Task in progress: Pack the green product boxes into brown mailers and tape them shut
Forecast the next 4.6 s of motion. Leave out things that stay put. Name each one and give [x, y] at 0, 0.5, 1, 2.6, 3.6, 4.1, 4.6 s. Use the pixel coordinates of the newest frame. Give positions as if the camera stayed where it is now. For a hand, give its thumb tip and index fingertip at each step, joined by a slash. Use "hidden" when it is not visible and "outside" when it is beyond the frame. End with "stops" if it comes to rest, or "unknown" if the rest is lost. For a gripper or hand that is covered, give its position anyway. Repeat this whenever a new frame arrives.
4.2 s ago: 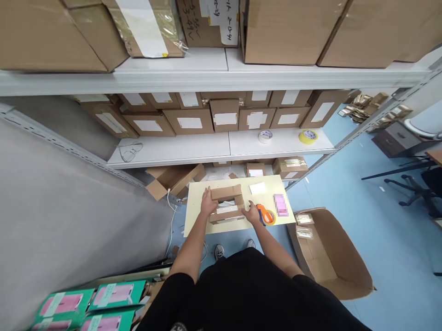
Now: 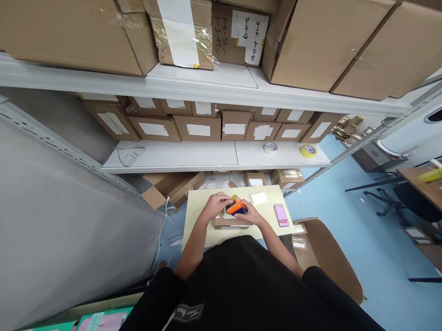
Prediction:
small brown cardboard mailer box: [230, 221] [230, 221] [230, 221] [230, 221] [238, 215] [227, 213] [205, 214]
orange and blue tape dispenser: [236, 206] [238, 205] [248, 211] [238, 213] [259, 214] [255, 212] [212, 210]
left hand: [232, 201]/[234, 201] [232, 197]/[234, 201] [215, 191]/[217, 192] unknown
right hand: [235, 216]/[236, 206] [236, 212]/[238, 205] [246, 213]/[250, 214] [234, 213]/[243, 214] [255, 216]/[264, 213] [252, 213]/[263, 210] [210, 211]/[221, 208]

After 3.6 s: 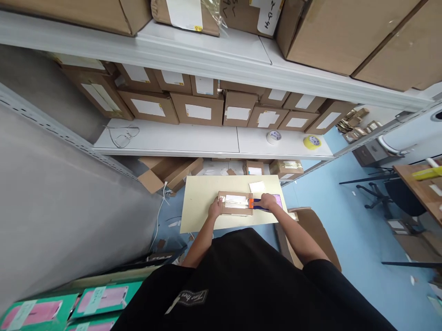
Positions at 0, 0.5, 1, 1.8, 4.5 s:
small brown cardboard mailer box: [235, 203] [225, 200] [202, 202] [232, 202] [207, 200]
orange and blue tape dispenser: [256, 203] [253, 201] [211, 197] [256, 205] [211, 196]
left hand: [222, 198]/[220, 198] [212, 195]/[215, 197] [197, 191]/[200, 194] [225, 194]/[227, 194] [201, 188]/[200, 189]
right hand: [252, 205]/[261, 202] [249, 201]/[260, 200] [208, 198]/[219, 195] [256, 204]/[263, 208] [211, 195]/[220, 191]

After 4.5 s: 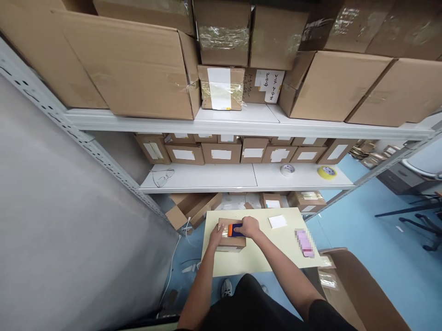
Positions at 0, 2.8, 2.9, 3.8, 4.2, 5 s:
small brown cardboard mailer box: [231, 234] [255, 222] stops
orange and blue tape dispenser: [235, 230] [282, 243] stops
white adhesive label: [278, 222] [278, 222] [278, 222] [279, 219] [287, 216] [300, 212]
left hand: [224, 222]/[224, 223] [246, 225]/[247, 223] [247, 226]/[245, 224] [276, 220]/[271, 215] [288, 221]/[284, 219] [295, 212]/[289, 209]
right hand: [235, 229]/[244, 225] [268, 231]/[265, 227] [275, 228]/[271, 223] [281, 230]/[277, 221] [295, 217]/[293, 218] [311, 215]/[308, 214]

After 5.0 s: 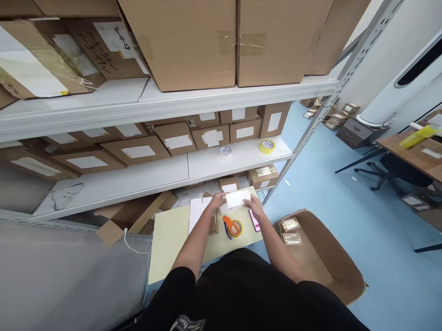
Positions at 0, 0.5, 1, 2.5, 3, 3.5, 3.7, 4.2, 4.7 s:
white adhesive label: [238, 198] [207, 214] [190, 210] [168, 213] [101, 235] [82, 257] [115, 244] [189, 221] [205, 224]
white label backing paper: hidden hidden hidden [169, 213] [124, 223] [94, 228] hidden hidden hidden
left hand: [231, 200]/[229, 197] [212, 217]/[211, 215] [197, 212]/[197, 210] [158, 212]/[164, 212] [80, 248]/[92, 244] [65, 265]/[78, 260] [105, 244]/[113, 244] [192, 232]/[190, 227] [200, 228]/[197, 229]
right hand: [244, 200]/[245, 198] [213, 207]/[212, 198] [207, 216]/[207, 218] [194, 210]/[197, 213] [147, 214]/[153, 214] unknown

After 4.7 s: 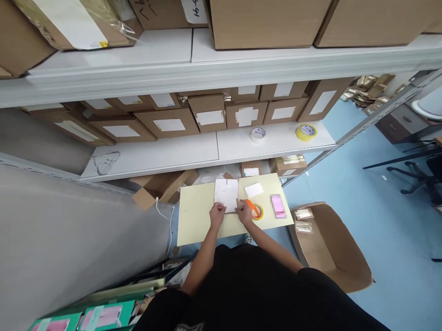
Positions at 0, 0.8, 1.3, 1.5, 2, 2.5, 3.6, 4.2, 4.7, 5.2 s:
small brown cardboard mailer box: [227, 195] [227, 195] [227, 195] [227, 193] [215, 194] [213, 195] [305, 219] [315, 222] stops
white adhesive label: [230, 204] [230, 204] [230, 201] [230, 201] [207, 202] hidden hidden hidden hidden hidden
left hand: [225, 207]/[223, 207] [227, 208]/[224, 208] [231, 208]/[231, 198] [231, 208]/[231, 198] [206, 207]/[202, 200] [202, 209]/[197, 200] [335, 225]/[332, 218] [341, 197]/[336, 192] [302, 187]/[300, 181] [231, 186]/[231, 179]
right hand: [235, 208]/[237, 203] [237, 210]/[240, 204] [231, 208]/[235, 196] [232, 206]/[238, 198] [217, 203]/[220, 199] [211, 211]/[211, 204] [344, 241]/[344, 235] [368, 229]/[368, 224] [316, 198]/[317, 190] [250, 190]/[251, 180]

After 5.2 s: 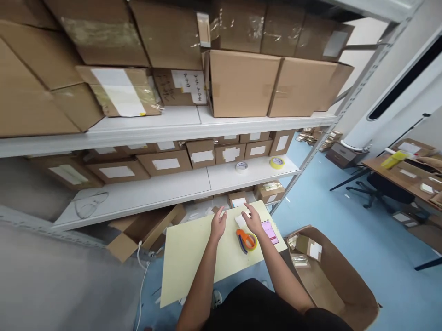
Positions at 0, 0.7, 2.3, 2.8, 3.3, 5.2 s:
orange and blue tape dispenser: [246, 241] [248, 238] [217, 218] [205, 227] [220, 219] [231, 210]
left hand: [226, 211]/[225, 206] [229, 247]/[225, 242] [203, 227]/[209, 222] [199, 230]/[201, 229] [216, 214]/[217, 218] [219, 204]/[224, 205]
right hand: [243, 213]/[243, 204] [243, 244]/[245, 242] [220, 227]/[225, 225] [210, 233]/[215, 234] [224, 230]/[228, 224] [231, 219]/[231, 211]

